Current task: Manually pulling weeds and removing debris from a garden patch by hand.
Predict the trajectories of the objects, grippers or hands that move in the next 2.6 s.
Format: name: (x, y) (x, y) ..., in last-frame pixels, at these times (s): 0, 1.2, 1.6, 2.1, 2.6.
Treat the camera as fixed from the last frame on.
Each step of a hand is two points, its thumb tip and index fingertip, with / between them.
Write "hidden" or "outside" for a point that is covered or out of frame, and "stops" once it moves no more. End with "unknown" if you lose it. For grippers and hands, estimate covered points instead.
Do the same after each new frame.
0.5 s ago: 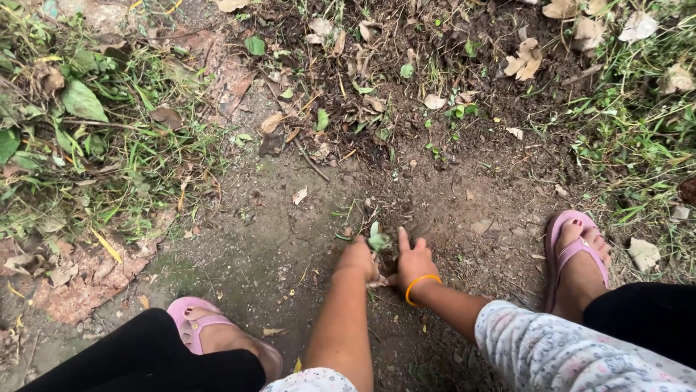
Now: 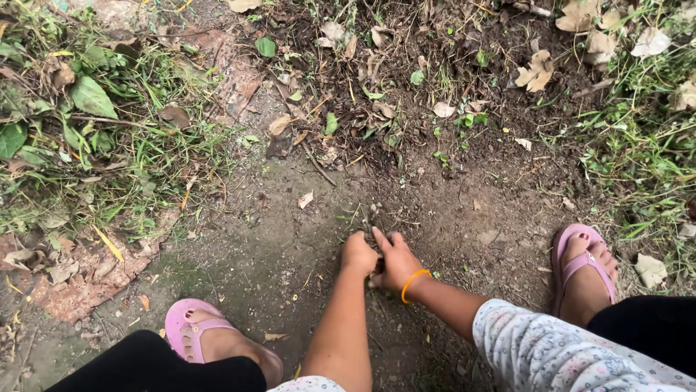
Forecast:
handful of weeds and soil debris: (377, 261) (287, 180) (24, 61) hidden hidden
left hand: (373, 246)/(370, 242) (270, 171)/(279, 177) outside (290, 180)/(261, 176) (377, 245)/(361, 213)
right hand: (374, 283)/(376, 225) (282, 184)/(279, 174) (58, 30)/(108, 2) (334, 238)/(318, 212) (410, 240)/(397, 216)

